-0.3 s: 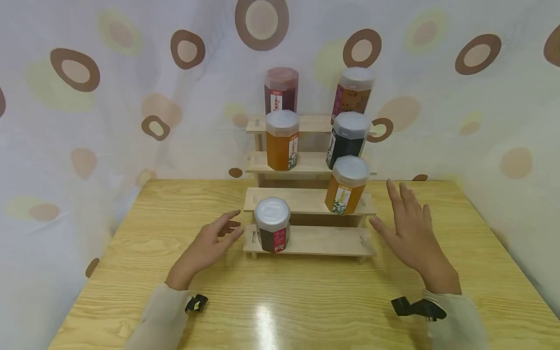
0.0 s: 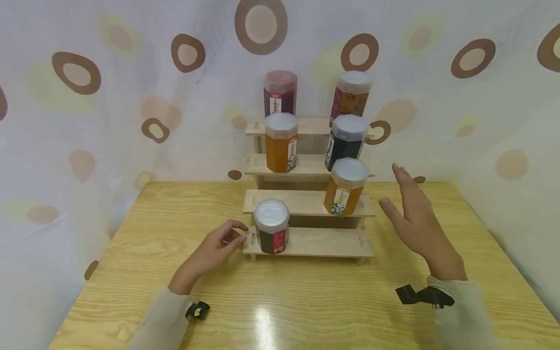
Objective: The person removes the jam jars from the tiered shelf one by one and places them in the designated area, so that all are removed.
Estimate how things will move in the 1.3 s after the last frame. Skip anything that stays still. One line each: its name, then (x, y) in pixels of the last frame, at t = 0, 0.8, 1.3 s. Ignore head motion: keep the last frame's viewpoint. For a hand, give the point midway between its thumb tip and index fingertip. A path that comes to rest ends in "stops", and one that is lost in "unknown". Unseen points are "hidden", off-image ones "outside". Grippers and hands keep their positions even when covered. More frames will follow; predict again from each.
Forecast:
right hand: (389, 180) (382, 109) (359, 85)

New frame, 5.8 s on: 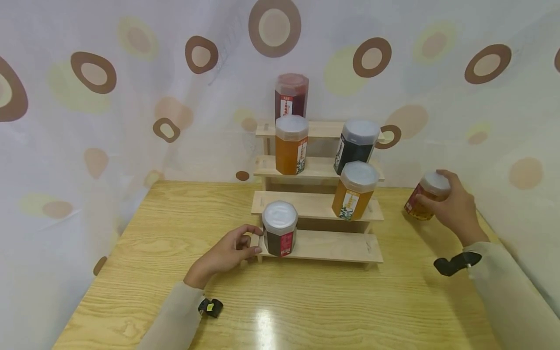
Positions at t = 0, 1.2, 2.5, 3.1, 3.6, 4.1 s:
right hand: (429, 181) (425, 189) (437, 160) (414, 116) (391, 94) (367, 81)

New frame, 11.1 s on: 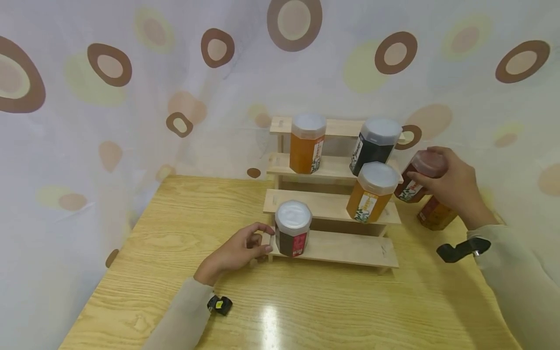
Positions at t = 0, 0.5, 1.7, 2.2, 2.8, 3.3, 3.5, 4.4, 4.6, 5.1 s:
amber jam jar with magenta label: (437, 214) (437, 214) (455, 209) stops
dark red jam jar with pinkish lid: (420, 177) (416, 184) (417, 198) stops
right hand: (419, 162) (415, 170) (417, 183) (416, 184) (414, 185) (414, 186) (413, 186) (430, 144) (424, 138) (402, 136)

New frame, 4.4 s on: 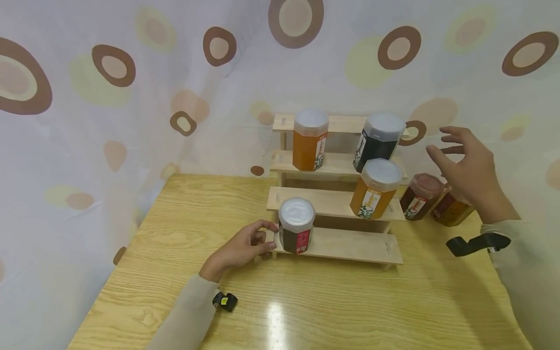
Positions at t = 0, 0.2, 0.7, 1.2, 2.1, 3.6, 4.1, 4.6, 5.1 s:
black jam jar with white label: (379, 142) (379, 142) (379, 142) (379, 142) (379, 142) (405, 133) (424, 135) (441, 148) (452, 158)
right hand: (434, 139) (428, 133) (406, 132) (393, 133) (381, 132) (407, 121) (428, 120) (445, 133) (456, 142)

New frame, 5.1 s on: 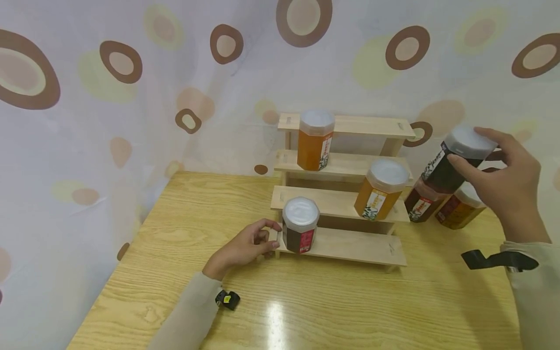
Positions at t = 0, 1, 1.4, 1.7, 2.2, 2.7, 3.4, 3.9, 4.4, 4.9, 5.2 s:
black jam jar with white label: (458, 160) (469, 189) (471, 193) (472, 198) (474, 211) (473, 221) (474, 228) stops
right hand: (463, 144) (475, 172) (476, 177) (479, 183) (483, 196) (481, 207) (481, 214) stops

